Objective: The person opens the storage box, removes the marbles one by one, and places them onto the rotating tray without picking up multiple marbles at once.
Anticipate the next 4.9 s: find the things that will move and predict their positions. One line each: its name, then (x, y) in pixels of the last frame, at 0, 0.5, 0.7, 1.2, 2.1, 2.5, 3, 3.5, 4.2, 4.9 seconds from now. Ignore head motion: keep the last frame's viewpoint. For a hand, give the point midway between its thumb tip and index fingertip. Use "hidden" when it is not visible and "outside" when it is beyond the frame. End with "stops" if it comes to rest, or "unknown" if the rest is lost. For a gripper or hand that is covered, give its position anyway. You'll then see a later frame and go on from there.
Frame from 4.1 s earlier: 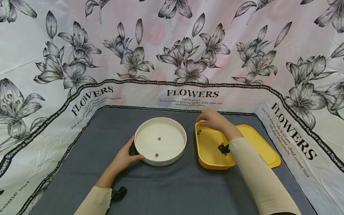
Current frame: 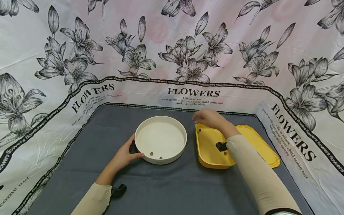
blue glass marble: (194, 121) (187, 120) (183, 119) (174, 120) (165, 123) (160, 156) stops
right hand: (196, 121) (188, 120) (184, 120) (175, 120) (167, 123) (169, 123) (184, 119) (198, 124) (201, 131) (201, 133)

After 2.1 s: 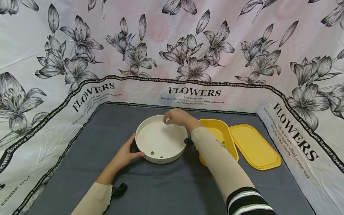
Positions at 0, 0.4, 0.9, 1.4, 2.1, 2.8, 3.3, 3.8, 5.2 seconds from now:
blue glass marble: (165, 123) (160, 156) stops
brownish glass marble: hidden hidden hidden hidden hidden (201, 130) (201, 128) (200, 125) (179, 120)
right hand: (167, 123) (170, 123) (185, 119) (198, 124) (202, 131) (202, 133) (201, 129) (200, 126) (180, 121)

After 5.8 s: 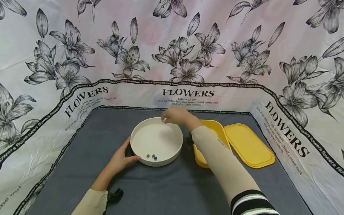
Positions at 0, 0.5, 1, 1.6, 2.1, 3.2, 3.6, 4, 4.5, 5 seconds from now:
brownish glass marble: (162, 122) (158, 124) (158, 157) stops
blue glass marble: (196, 130) (196, 130) (196, 130) (196, 130) (196, 130) (196, 130) (196, 131) (197, 129) (197, 125) (195, 122)
right hand: (165, 122) (161, 123) (165, 120) (193, 119) (198, 124) (198, 131) (198, 132) (198, 129) (199, 125) (197, 122)

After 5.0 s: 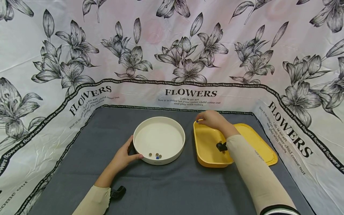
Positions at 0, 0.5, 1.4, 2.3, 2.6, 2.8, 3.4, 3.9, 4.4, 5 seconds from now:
blue glass marble: (197, 121) (193, 120) (180, 118) (166, 122) (163, 124) (162, 126) (153, 156) stops
right hand: (199, 122) (195, 120) (182, 119) (168, 122) (166, 124) (165, 125) (173, 121) (191, 122) (205, 130) (217, 142)

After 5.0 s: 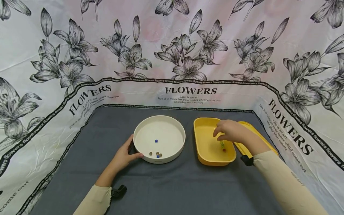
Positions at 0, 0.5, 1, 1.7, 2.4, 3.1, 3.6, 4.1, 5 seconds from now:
reddish glass marble: (224, 150) (224, 150) (224, 150) (223, 149) (216, 143) (208, 132) (200, 126) (191, 124) (174, 121)
right hand: (218, 139) (222, 144) (223, 148) (225, 150) (218, 142) (210, 132) (202, 127) (194, 124) (180, 121)

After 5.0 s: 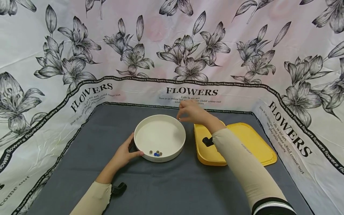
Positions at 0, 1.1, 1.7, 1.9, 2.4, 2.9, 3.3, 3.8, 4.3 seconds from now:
reddish glass marble: (178, 119) (164, 127) stops
yellow-green glass marble: hidden hidden hidden (222, 147) (222, 147) (222, 147) (221, 147) (221, 146) (216, 135)
right hand: (181, 121) (168, 120) (192, 117) (205, 123) (219, 138) (223, 146) (223, 147) (221, 143) (217, 135)

